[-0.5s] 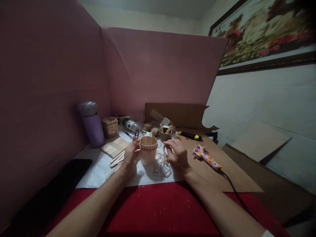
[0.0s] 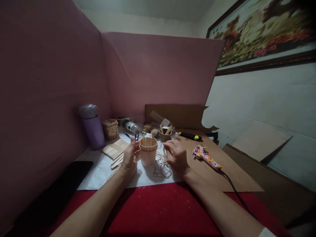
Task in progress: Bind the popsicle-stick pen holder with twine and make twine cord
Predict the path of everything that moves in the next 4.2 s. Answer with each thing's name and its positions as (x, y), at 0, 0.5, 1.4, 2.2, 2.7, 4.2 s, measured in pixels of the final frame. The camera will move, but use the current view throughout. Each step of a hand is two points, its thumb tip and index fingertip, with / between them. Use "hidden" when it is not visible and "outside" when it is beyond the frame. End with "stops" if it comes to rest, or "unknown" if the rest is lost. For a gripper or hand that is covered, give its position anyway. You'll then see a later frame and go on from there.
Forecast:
popsicle-stick pen holder: (149, 151) (149, 151) (149, 149) (136, 144) (151, 150) (151, 150)
left hand: (134, 137)/(141, 142) (139, 137)/(153, 139) (151, 148)/(143, 135) (135, 135)/(132, 134) (148, 140)/(147, 137) (152, 146)/(147, 142)
right hand: (167, 147)/(162, 145) (166, 147)/(162, 145) (168, 145)/(164, 144) (170, 141)/(166, 145) (152, 160)/(156, 142) (155, 153)/(152, 146)

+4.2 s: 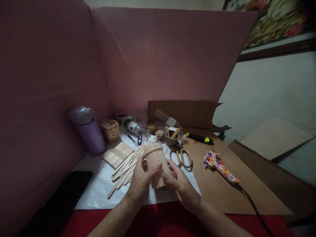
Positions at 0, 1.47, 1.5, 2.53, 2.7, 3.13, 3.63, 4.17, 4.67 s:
popsicle-stick pen holder: (157, 165) (158, 164) (158, 165) (151, 156) (149, 155) (153, 153) (157, 153) stops
length of jute twine: hidden hidden hidden (167, 170) (169, 171) (172, 173) (166, 167) (174, 172) (172, 172)
left hand: (159, 162)/(153, 153) (162, 168)/(155, 154) (162, 167)/(155, 153) (153, 158)/(141, 145) (151, 155)/(139, 142) (155, 153)/(144, 138) (146, 153)/(132, 139) (171, 174)/(168, 175) (166, 167)/(165, 165)
right hand: (163, 174)/(158, 158) (158, 182)/(162, 155) (158, 182)/(162, 155) (172, 162)/(171, 155) (175, 159)/(174, 153) (181, 153)/(177, 152) (169, 164)/(168, 167) (180, 152)/(175, 153) (177, 158)/(171, 154)

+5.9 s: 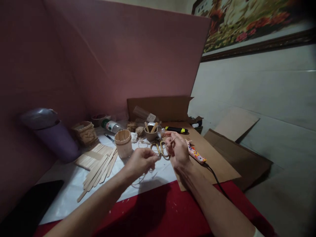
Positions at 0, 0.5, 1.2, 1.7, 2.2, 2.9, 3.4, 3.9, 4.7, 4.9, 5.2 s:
length of jute twine: (154, 162) (147, 154) (146, 161) (144, 159) (144, 156) (148, 157) (153, 154) (156, 156) (155, 158) (153, 159) (153, 161)
left hand: (162, 158)/(159, 160) (144, 120)/(142, 128) (137, 114)/(138, 121) (136, 115)/(140, 118) (141, 118)/(144, 116) (146, 123)/(149, 121) (156, 131)/(160, 130) (161, 135)/(162, 135) (163, 137)/(159, 140) (164, 140)/(159, 143) (167, 145)/(162, 148)
right hand: (171, 133)/(167, 134) (159, 140)/(158, 146) (154, 147)/(154, 152) (152, 150)/(147, 151) (148, 151)/(148, 154) (160, 138)/(148, 147) (157, 144)/(153, 144) (159, 143)/(158, 146) (157, 143)/(157, 141) (159, 142)/(158, 136) (162, 139)/(161, 142)

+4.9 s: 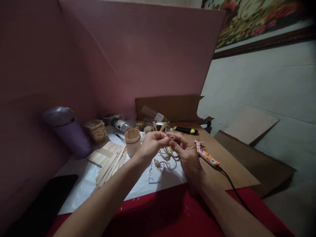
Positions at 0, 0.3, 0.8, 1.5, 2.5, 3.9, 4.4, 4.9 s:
length of jute twine: (164, 159) (165, 161) (170, 147) (159, 150) (120, 139) (142, 162) (143, 162) (136, 130)
left hand: (176, 139)/(170, 143) (179, 144)/(174, 148) (175, 148)/(173, 153) (157, 153)/(153, 158) (115, 141)/(116, 145) (133, 159)/(133, 161) (134, 158)/(132, 162) (120, 147)/(121, 153)
right hand: (170, 142)/(169, 135) (173, 139)/(172, 141) (194, 125)/(192, 130) (186, 128)/(187, 133) (140, 123)/(139, 124) (143, 155)/(140, 153) (144, 155)/(141, 152) (144, 131)/(143, 130)

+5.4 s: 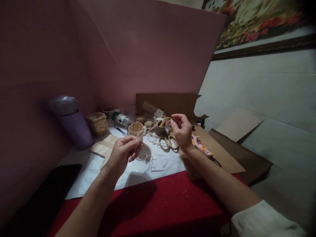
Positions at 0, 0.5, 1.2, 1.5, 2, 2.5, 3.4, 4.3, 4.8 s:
length of jute twine: (151, 133) (157, 143) (157, 144) (158, 143) (159, 141) (157, 139) (155, 137) (135, 120) (124, 144)
left hand: (141, 140)/(139, 147) (149, 150)/(146, 156) (150, 152)/(145, 157) (150, 151)/(145, 158) (149, 152)/(144, 158) (145, 144)/(141, 149) (142, 142)/(138, 146) (119, 130)/(119, 132) (123, 138)/(122, 142)
right hand: (171, 120)/(172, 117) (183, 131)/(183, 127) (182, 131)/(183, 127) (180, 132)/(181, 126) (184, 130)/(189, 125) (181, 130)/(182, 129) (183, 129)/(186, 130) (154, 113)/(155, 116) (144, 128)/(145, 130)

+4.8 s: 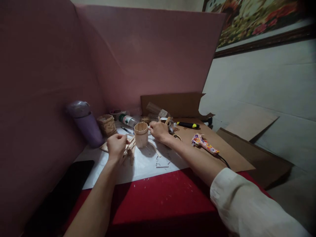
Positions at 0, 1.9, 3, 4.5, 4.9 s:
length of jute twine: (130, 142) (132, 144) (157, 151) (160, 145) (164, 144)
right hand: (149, 128)/(150, 130) (149, 123)/(149, 125) (159, 146)/(157, 150) (161, 142)/(159, 153) (165, 141)/(163, 146)

